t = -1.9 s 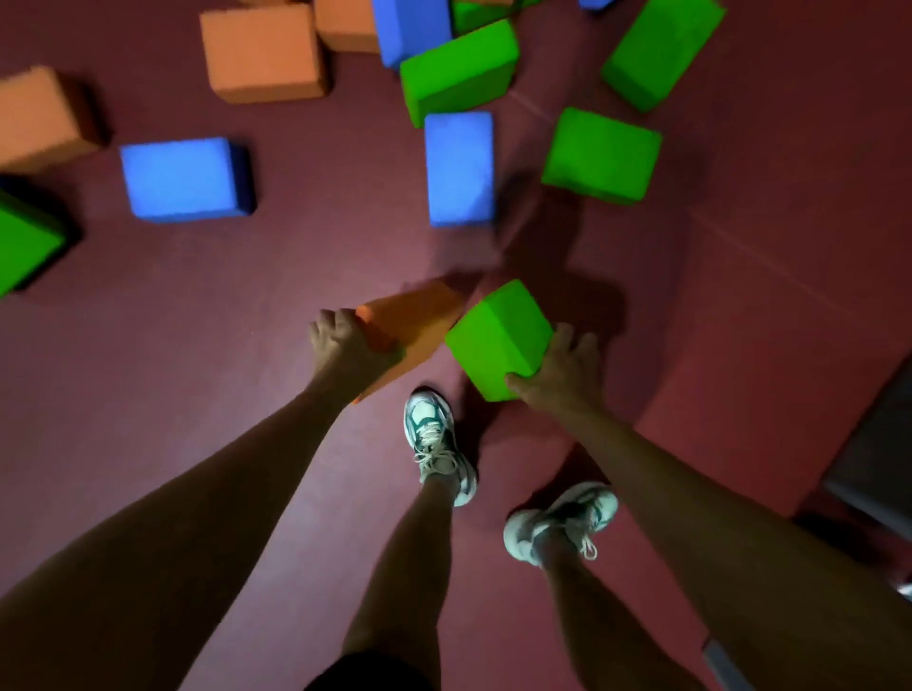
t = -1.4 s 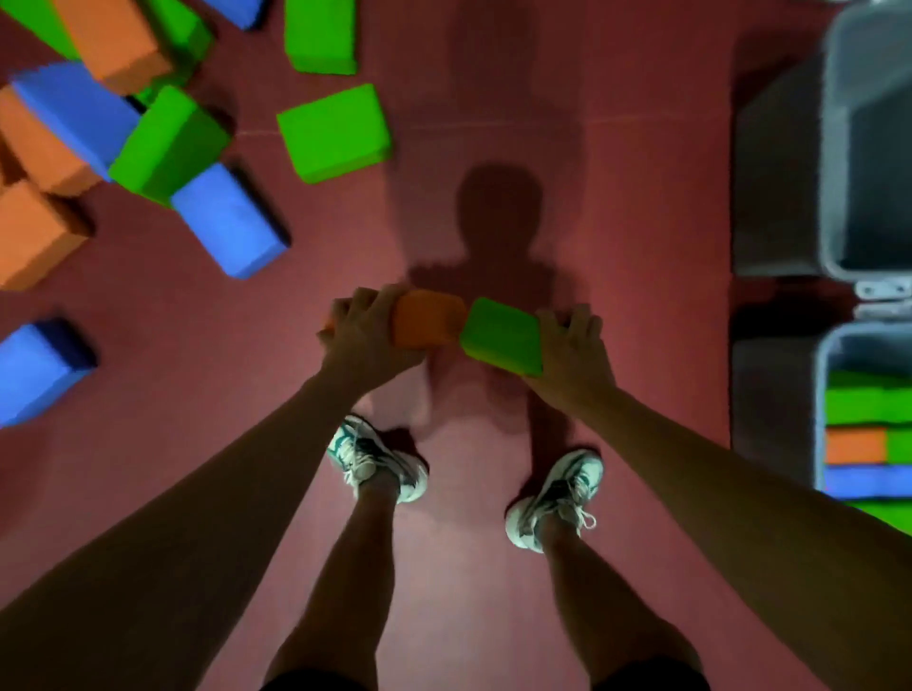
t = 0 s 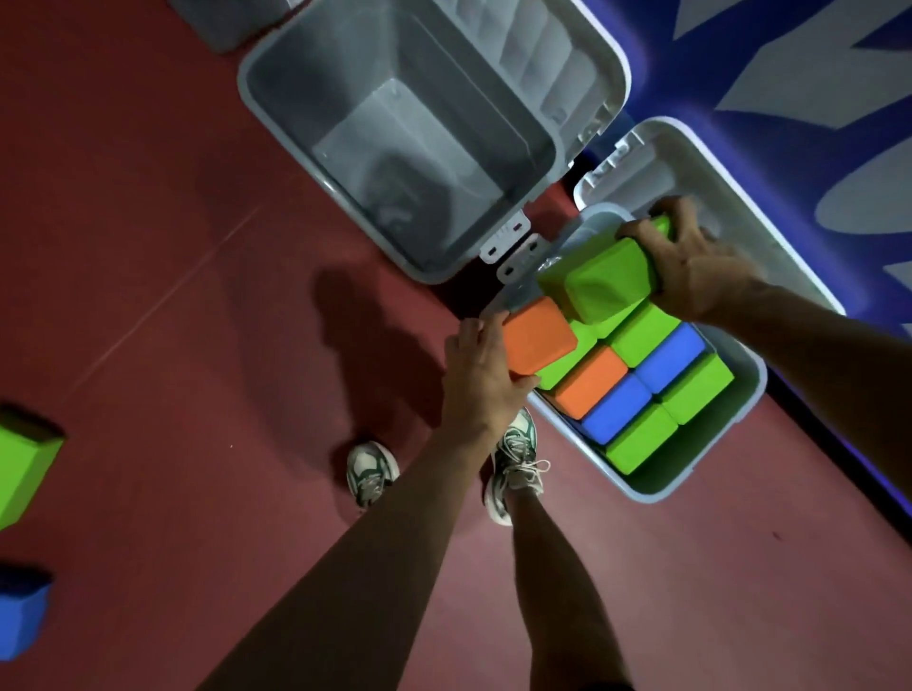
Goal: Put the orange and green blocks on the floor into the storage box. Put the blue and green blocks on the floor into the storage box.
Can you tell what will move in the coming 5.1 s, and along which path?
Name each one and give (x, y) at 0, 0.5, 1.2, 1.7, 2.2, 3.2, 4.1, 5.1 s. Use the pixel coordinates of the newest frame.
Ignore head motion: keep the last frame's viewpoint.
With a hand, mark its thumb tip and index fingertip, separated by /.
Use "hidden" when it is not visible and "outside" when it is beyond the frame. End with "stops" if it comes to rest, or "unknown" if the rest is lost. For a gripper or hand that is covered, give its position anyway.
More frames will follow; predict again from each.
orange foam block: (533, 338) (584, 296) (547, 321) (540, 321) (528, 323) stops
green foam block: (606, 276) (625, 272) (586, 275) (583, 264) (582, 273) stops
blue foam block: (20, 615) (20, 615) (20, 615) (20, 615) (20, 615) (20, 615) (20, 615) outside
green foam block: (21, 470) (21, 470) (21, 470) (21, 470) (21, 470) (21, 470) (21, 470) outside
left hand: (537, 381)/(502, 317) (586, 335)/(551, 279) (533, 329)/(525, 307) (523, 340)/(508, 311) (371, 422)/(383, 413) outside outside/(21, 634) outside
right hand: (643, 288)/(618, 229) (670, 277)/(635, 230) (590, 287)/(573, 257) (570, 293)/(565, 263) (393, 367)/(395, 373) outside outside/(25, 471) outside

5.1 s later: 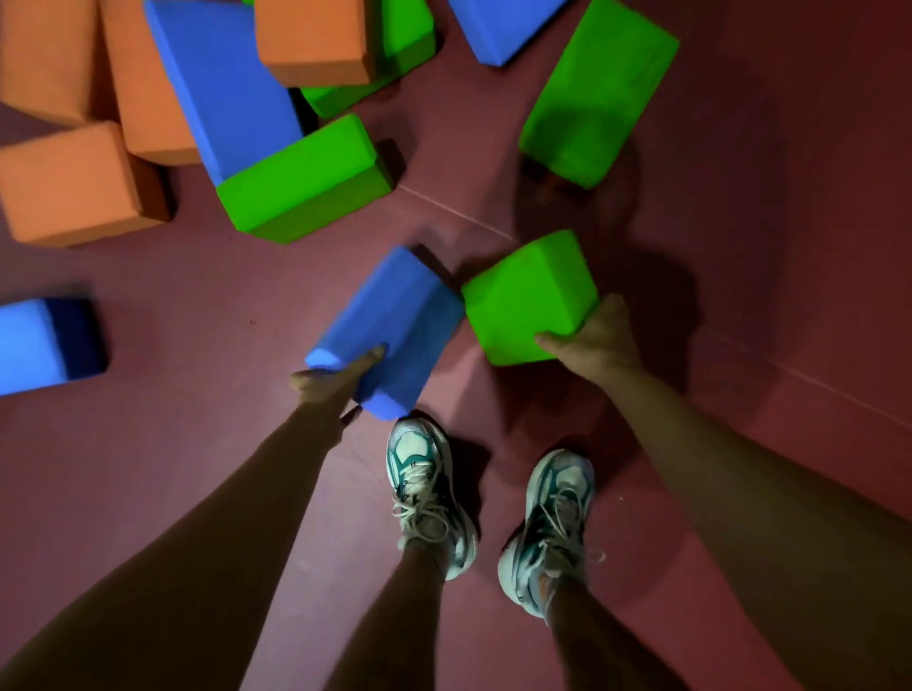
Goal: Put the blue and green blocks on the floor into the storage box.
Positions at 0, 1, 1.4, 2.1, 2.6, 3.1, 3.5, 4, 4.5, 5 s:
blue foam block: (388, 332) outside outside outside outside outside outside outside outside outside
green foam block: (530, 298) outside outside outside outside outside outside outside outside outside
left hand: (382, 347)/(342, 364) outside outside outside outside outside outside outside outside outside
right hand: (535, 337)/(601, 308) outside outside outside outside outside outside outside outside outside

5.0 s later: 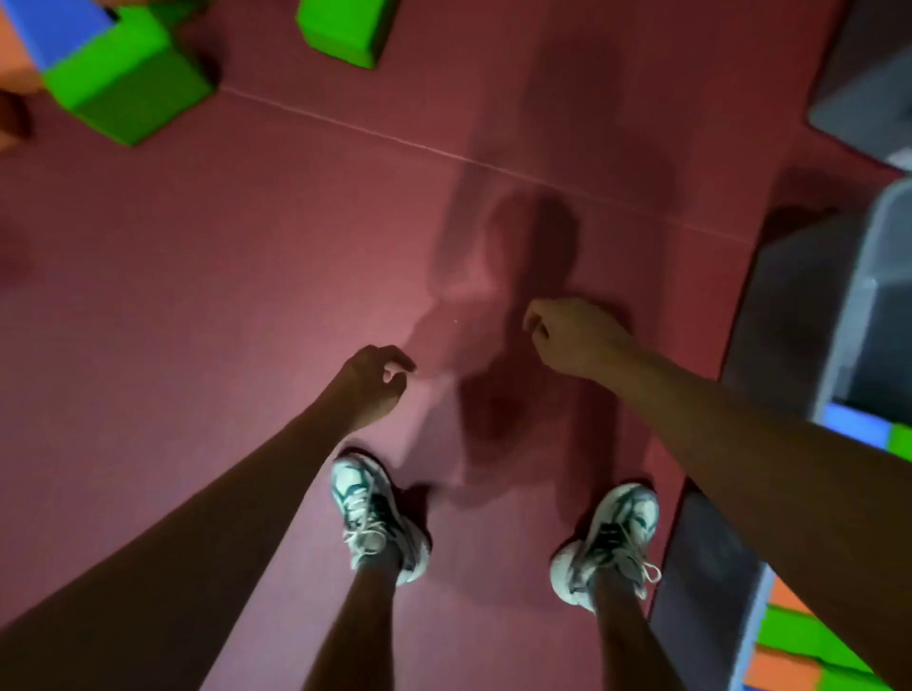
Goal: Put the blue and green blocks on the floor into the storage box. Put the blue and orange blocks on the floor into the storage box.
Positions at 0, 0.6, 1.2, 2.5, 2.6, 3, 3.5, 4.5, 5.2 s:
blue foam block: (54, 26) (54, 26) (54, 26) (54, 26) outside outside outside hidden hidden
left hand: (396, 378)/(412, 372) (4, 367)/(36, 360) outside (65, 13)/(48, 55) outside/(36, 39) outside outside unknown
right hand: (538, 335)/(529, 332) (186, 226)/(191, 234) (102, 46)/(103, 58) outside outside outside outside unknown

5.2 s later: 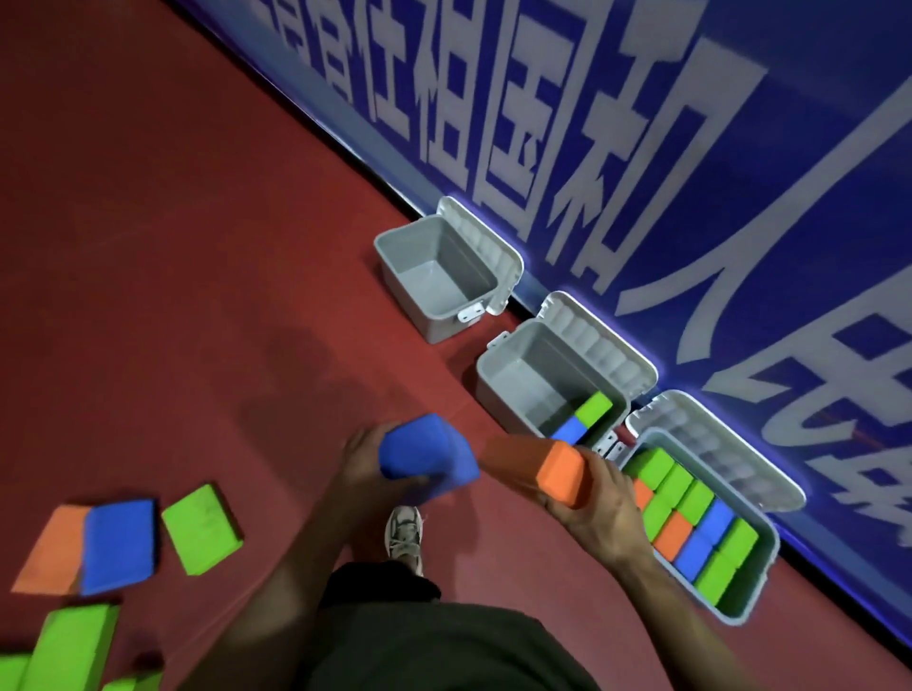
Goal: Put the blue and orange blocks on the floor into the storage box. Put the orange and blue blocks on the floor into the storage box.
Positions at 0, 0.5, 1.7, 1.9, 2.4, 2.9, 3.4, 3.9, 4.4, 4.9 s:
blue foam block: (428, 456) (510, 356) (567, 380) (565, 398) (559, 414) (553, 414) (553, 414) hidden hidden hidden
orange foam block: (539, 467) (590, 378) (589, 363) (589, 384) (580, 391) (581, 381) (581, 381) hidden hidden hidden
left hand: (429, 486)/(410, 436) (509, 366)/(489, 338) (574, 397)/(554, 380) (571, 414)/(552, 396) (549, 423)/(543, 412) (529, 306)/(535, 306) (425, 299)/(440, 284) outside/(1, 517) outside outside
right hand: (542, 501)/(572, 454) (593, 407)/(616, 370) (600, 376)/(590, 352) (598, 395)/(583, 375) (573, 410)/(561, 395) (569, 276)/(559, 274) (483, 247)/(468, 250) (180, 370)/(142, 387) outside outside

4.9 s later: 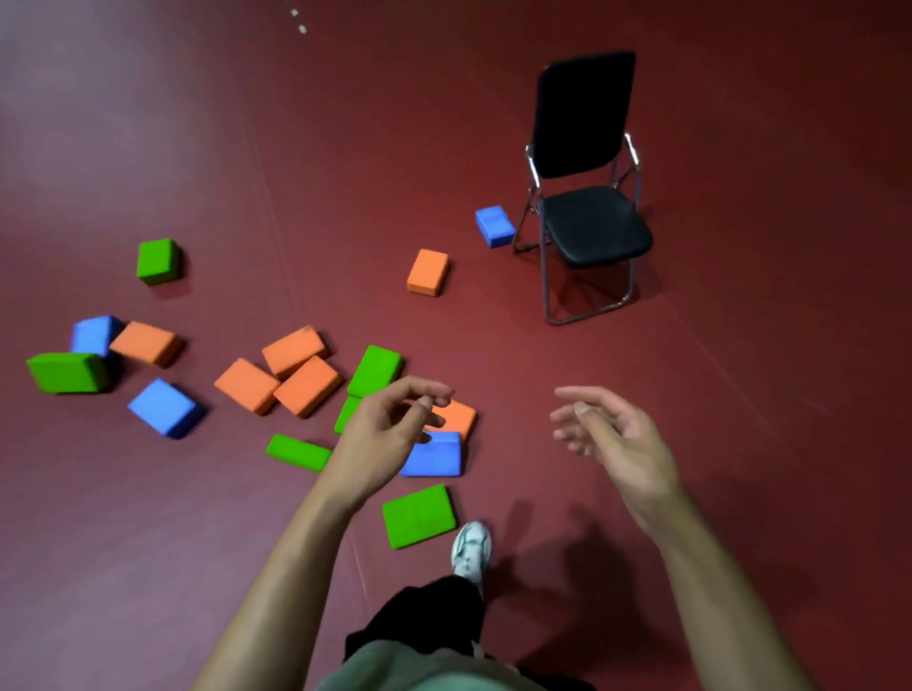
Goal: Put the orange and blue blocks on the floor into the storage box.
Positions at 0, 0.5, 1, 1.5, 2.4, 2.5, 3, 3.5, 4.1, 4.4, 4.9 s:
orange foam block: (428, 272) (428, 272) (428, 272) (428, 272) (428, 272) (428, 272) (436, 273) (432, 270) (385, 122) (362, 89) (391, 132)
blue foam block: (494, 225) (494, 225) (494, 225) (494, 225) (494, 225) (494, 225) (494, 225) (494, 213) (421, 83) (384, 51) (386, 71)
left hand: (425, 400)/(447, 399) (519, 200)/(538, 192) (511, 119)/(523, 115) (433, 75)/(442, 67) (427, 187)/(433, 185) (435, 214)/(437, 213) (443, 263)/(443, 257) (443, 257)/(434, 254) (395, 110)/(370, 103) (379, 76)/(350, 59) (415, 104)/(376, 99)
right hand: (579, 411)/(558, 399) (614, 207)/(596, 199) (575, 128)/(564, 118) (503, 66)/(491, 59) (467, 186)/(468, 190) (473, 201)/(475, 211) (490, 228)/(495, 246) (487, 215)/(491, 231) (437, 82)/(422, 65) (405, 48)/(375, 30) (400, 67)/(366, 59)

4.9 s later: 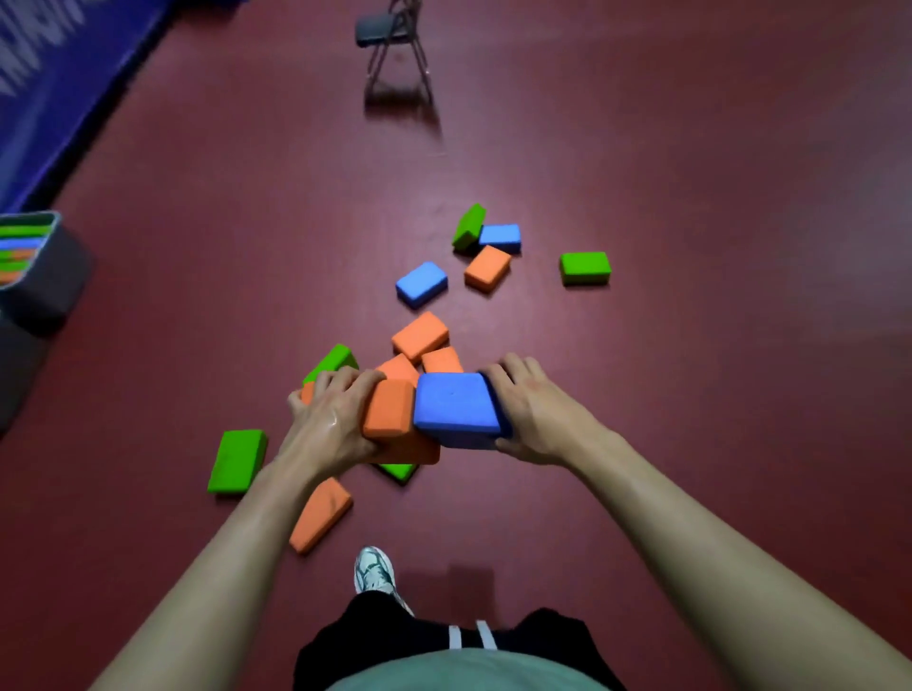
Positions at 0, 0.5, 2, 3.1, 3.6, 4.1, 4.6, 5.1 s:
orange foam block: (390, 416) (163, 446) outside outside outside outside outside outside
blue foam block: (459, 409) (209, 412) outside outside outside outside outside outside
left hand: (383, 449)/(383, 379) (138, 474)/(137, 412) outside outside outside outside outside outside
right hand: (498, 444)/(488, 376) (246, 435)/(231, 368) outside outside outside outside outside outside

